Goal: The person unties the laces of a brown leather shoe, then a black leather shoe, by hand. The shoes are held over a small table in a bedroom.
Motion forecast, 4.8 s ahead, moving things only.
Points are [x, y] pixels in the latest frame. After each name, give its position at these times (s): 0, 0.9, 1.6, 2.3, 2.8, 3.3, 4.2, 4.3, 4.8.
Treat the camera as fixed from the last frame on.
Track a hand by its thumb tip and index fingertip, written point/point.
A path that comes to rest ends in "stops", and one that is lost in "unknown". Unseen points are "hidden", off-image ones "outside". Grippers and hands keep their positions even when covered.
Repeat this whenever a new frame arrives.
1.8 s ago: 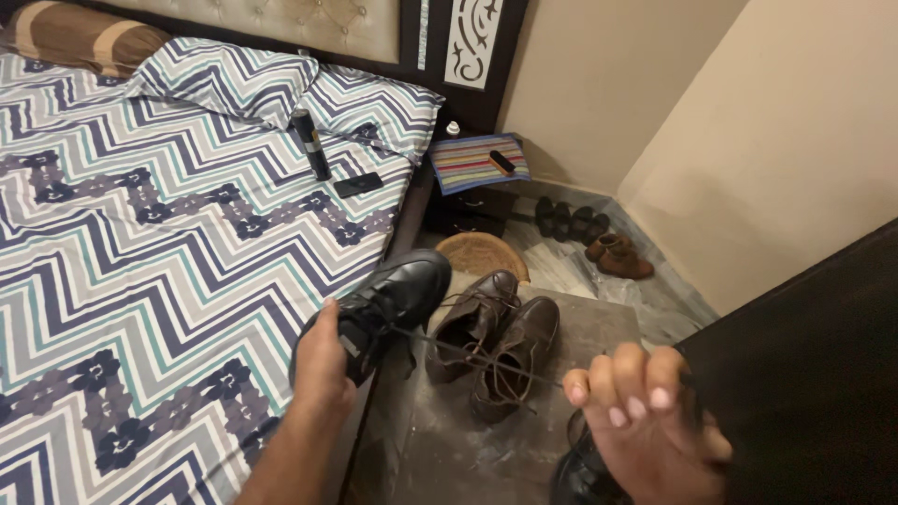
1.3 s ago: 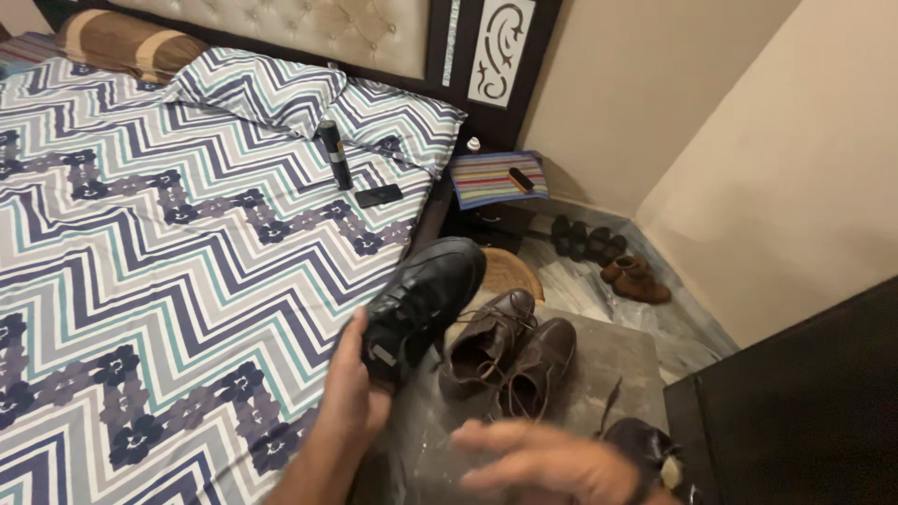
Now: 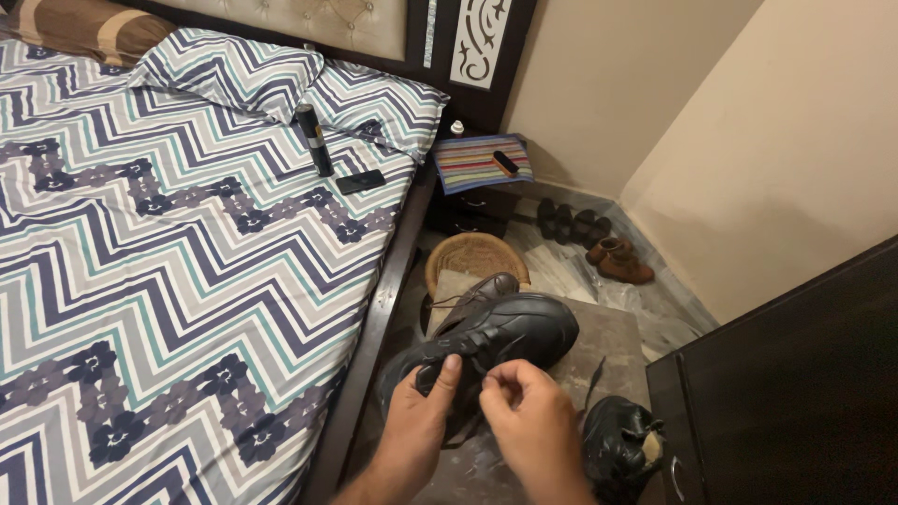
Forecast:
black leather shoe: [484, 348] [496, 340] [486, 341] [484, 345] [490, 352] [497, 341] [550, 339] [550, 338] [520, 337]
left hand: [451, 361]/[465, 375] [454, 357]/[466, 350] [463, 355]/[464, 345] [456, 368]/[457, 361] [460, 371]/[460, 365] [471, 359]/[473, 355] [536, 355]/[529, 344] [530, 352]/[523, 342] [493, 349]/[486, 336]
right hand: [492, 383]/[495, 382] [508, 370]/[509, 352] [503, 367]/[513, 358] [472, 387]/[471, 368] [486, 389]/[483, 380] [496, 368]/[497, 364] [578, 398]/[584, 399] [576, 382]/[591, 399] [595, 390]/[569, 406]

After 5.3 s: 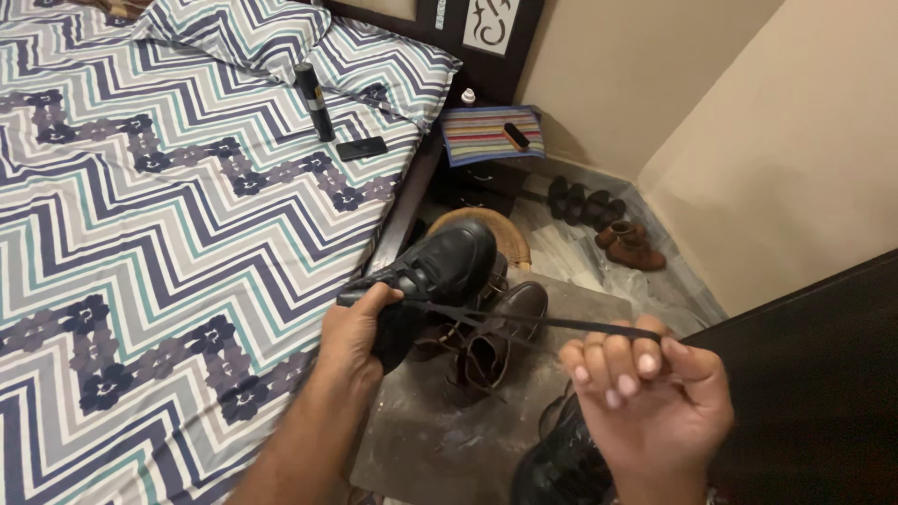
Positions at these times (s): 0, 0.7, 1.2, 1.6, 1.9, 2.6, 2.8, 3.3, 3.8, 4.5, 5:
black leather shoe: [424, 285] [359, 272] [426, 297] [452, 306] [447, 307] [459, 319] [462, 323] [464, 321] [446, 317] [373, 301] [439, 312]
left hand: [397, 292]/[393, 286] [338, 284]/[339, 283] [375, 311]/[395, 300] [419, 336]/[425, 319] [418, 336]/[421, 321] [442, 351]/[446, 342] [450, 350]/[454, 341] [464, 349]/[471, 345] [419, 315]/[424, 310] [358, 300]/[364, 296] [393, 323]/[409, 320]
right hand: [665, 339]/[641, 354] [644, 298]/[621, 306] [475, 361]/[473, 329] [471, 346]/[479, 338] [435, 421]/[439, 425] [479, 337]/[485, 326] [494, 339]/[496, 341] [537, 329]/[528, 352] [654, 310]/[606, 263] [561, 347]/[565, 342] [482, 339]/[478, 331]

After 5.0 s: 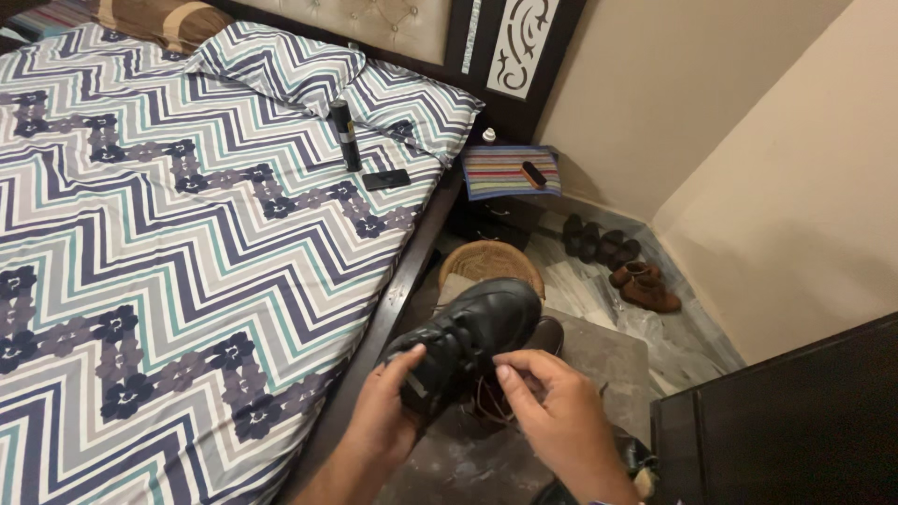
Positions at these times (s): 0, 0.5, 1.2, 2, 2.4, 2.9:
black leather shoe: [460, 341] [495, 362] [491, 365] [485, 363] [480, 331] [430, 327]
left hand: [416, 349]/[430, 347] [455, 372]/[466, 371] [467, 384]/[469, 389] [450, 362]/[466, 364] [422, 319]/[442, 326] [376, 318]/[389, 319]
right hand: [504, 370]/[499, 361] [470, 394]/[461, 396] [519, 374]/[526, 369] [534, 363]/[513, 368] [556, 352]/[518, 376] [544, 405]/[501, 409]

